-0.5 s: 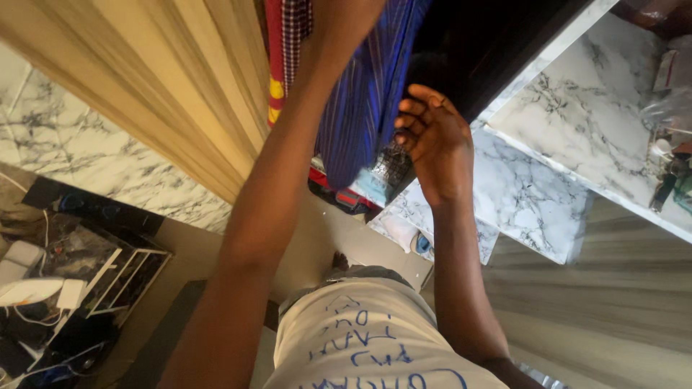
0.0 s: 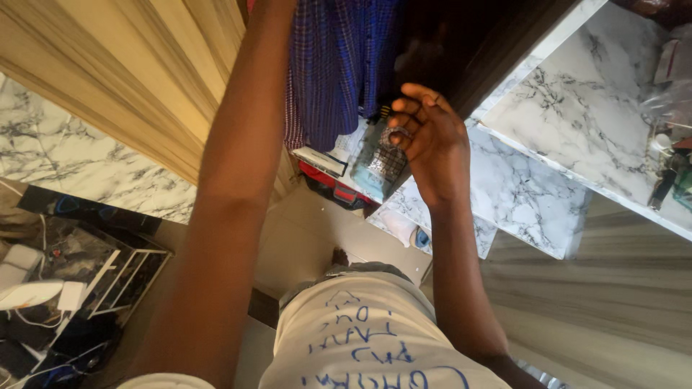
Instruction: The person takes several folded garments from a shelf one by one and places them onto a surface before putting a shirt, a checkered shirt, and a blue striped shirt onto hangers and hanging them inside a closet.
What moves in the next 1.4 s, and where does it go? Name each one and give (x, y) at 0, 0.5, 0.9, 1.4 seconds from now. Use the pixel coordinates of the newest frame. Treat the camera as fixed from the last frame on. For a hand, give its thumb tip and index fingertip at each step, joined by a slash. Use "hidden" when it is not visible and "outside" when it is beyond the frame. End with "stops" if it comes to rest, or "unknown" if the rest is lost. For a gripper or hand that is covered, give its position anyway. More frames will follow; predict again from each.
right hand: (430, 100)/(406, 88) (430, 122)/(394, 108) (407, 206)/(364, 196) (372, 366)/(331, 357)

